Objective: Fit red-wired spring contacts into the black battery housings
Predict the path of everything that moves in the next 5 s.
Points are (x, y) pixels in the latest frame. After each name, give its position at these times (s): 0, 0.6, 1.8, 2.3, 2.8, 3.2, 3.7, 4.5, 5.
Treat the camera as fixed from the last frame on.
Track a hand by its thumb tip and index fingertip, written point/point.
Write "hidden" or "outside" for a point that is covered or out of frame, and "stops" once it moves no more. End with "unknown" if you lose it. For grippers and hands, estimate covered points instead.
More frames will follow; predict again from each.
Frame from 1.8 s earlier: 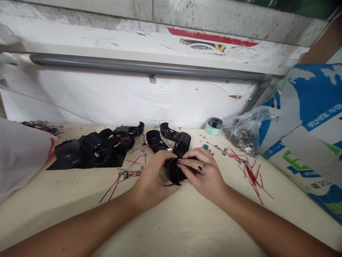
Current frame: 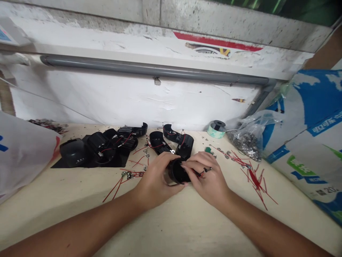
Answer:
black battery housing: (182, 171) (180, 171) (184, 158) (182, 166) (183, 163) (181, 160) (189, 155) (191, 170) (189, 168)
red-wired spring contact: (200, 174) (199, 175) (167, 157) (161, 169) (162, 167) (169, 151) (180, 144) (175, 179) (177, 167)
left hand: (184, 181)/(182, 161) (185, 182)/(181, 162) (178, 168)/(167, 146) (171, 160)/(175, 158) (168, 163)/(177, 157) (171, 165)/(172, 149) (170, 171)/(173, 151) (169, 178)/(185, 174) (169, 172)/(183, 166)
right hand: (189, 165)/(182, 167) (186, 165)/(183, 171) (188, 169)/(195, 139) (180, 180)/(186, 155) (181, 176)/(189, 152) (185, 168)/(189, 150) (200, 151)/(191, 149) (193, 155)/(184, 151) (191, 156)/(187, 149)

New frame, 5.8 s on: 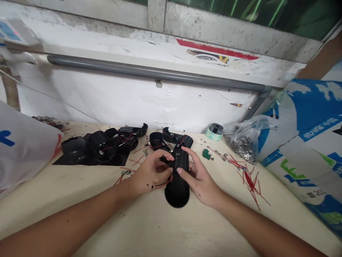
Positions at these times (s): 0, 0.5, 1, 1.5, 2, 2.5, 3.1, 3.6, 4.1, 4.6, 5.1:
black battery housing: (178, 178) (177, 181) (177, 185) (182, 191) (179, 193) stops
red-wired spring contact: (161, 184) (171, 187) (170, 176) (171, 185) (166, 189) (165, 187) (168, 186) (170, 185) (171, 184) (169, 179) (169, 183)
left hand: (177, 171)/(173, 161) (176, 170)/(178, 169) (174, 176)/(178, 174) (176, 166)/(178, 167) (175, 167)/(176, 170) (177, 168)/(175, 171) (175, 167)/(176, 173) (175, 167)/(176, 174) (175, 167)/(176, 174) (174, 166)/(175, 174) (174, 167)/(174, 176)
right hand: (179, 168)/(182, 148) (184, 160)/(179, 156) (180, 164)/(182, 164) (178, 168)/(177, 168) (177, 171)/(176, 172) (179, 169)/(179, 174) (178, 169)/(178, 175) (177, 169)/(177, 175) (177, 169)/(176, 174) (177, 169)/(176, 175) (179, 171)/(175, 176)

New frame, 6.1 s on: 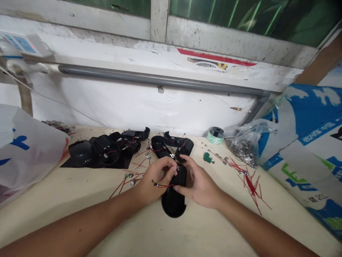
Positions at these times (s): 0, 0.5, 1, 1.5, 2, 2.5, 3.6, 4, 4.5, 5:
black battery housing: (175, 191) (169, 179) (174, 176) (176, 174) (177, 174) (183, 179) (184, 181) (184, 183) (183, 182) (183, 180)
red-wired spring contact: (163, 186) (165, 171) (163, 182) (161, 178) (162, 178) (164, 184) (163, 190) stops
left hand: (177, 167)/(177, 169) (173, 158)/(174, 161) (171, 160)/(173, 159) (173, 156)/(175, 154) (176, 161)/(176, 160) (178, 168)/(180, 169) (178, 172)/(181, 176) (177, 173)/(179, 179) (179, 175)/(182, 179) (178, 172)/(182, 170)
right hand: (177, 188)/(181, 156) (169, 175)/(172, 155) (173, 175)/(176, 152) (176, 170)/(182, 150) (181, 160)/(180, 149) (183, 157)/(178, 151) (181, 159)/(175, 154) (181, 160)/(175, 155) (182, 159)/(176, 154) (183, 158)/(178, 153)

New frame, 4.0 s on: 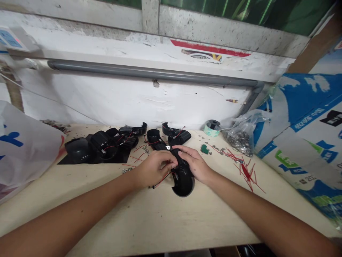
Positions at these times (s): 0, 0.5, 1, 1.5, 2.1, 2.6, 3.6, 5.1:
black battery housing: (182, 173) (181, 172) (180, 171) (182, 168) (182, 170) (181, 169) (183, 161) (179, 162)
red-wired spring contact: (162, 181) (164, 182) (164, 180) (165, 179) (165, 181) (166, 180) (174, 166) (167, 168)
left hand: (175, 164)/(177, 170) (176, 166)/(179, 170) (175, 163)/(180, 161) (177, 161)/(179, 163) (177, 163)/(179, 167) (177, 163)/(179, 169) (178, 155)/(176, 160) (176, 156)/(172, 161)
right hand: (178, 152)/(172, 148) (179, 150)/(174, 146) (180, 150)/(175, 145) (181, 149)/(176, 146) (181, 150)/(176, 147) (181, 150)/(177, 147) (184, 143)/(182, 138) (174, 156)/(175, 153)

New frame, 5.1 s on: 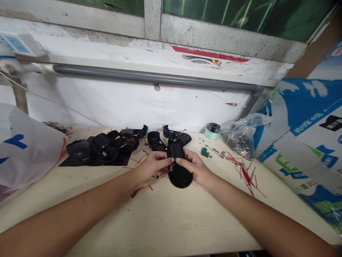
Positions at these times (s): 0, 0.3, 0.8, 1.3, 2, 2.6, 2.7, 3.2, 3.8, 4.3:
black battery housing: (179, 165) (180, 164) (179, 166) (181, 153) (178, 153) (175, 158) (175, 160) (175, 160) (177, 159) (178, 157)
red-wired spring contact: (167, 171) (169, 169) (169, 171) (167, 151) (170, 151) (171, 155) (171, 155) (170, 157) (170, 160) (171, 160)
left hand: (176, 159)/(172, 164) (176, 159)/(170, 164) (177, 160)/(171, 165) (157, 142)/(167, 144) (167, 152)/(171, 152) (169, 155)/(174, 152) (170, 155)/(174, 153) (169, 155)/(173, 158) (172, 162)/(177, 164) (172, 164)/(179, 161)
right hand: (175, 159)/(175, 156) (176, 158)/(176, 156) (176, 160)/(176, 157) (187, 146)/(189, 148) (182, 147)/(184, 150) (178, 150)/(180, 151) (177, 150)/(179, 151) (177, 150)/(179, 152) (179, 151)/(181, 153) (181, 149)/(181, 150)

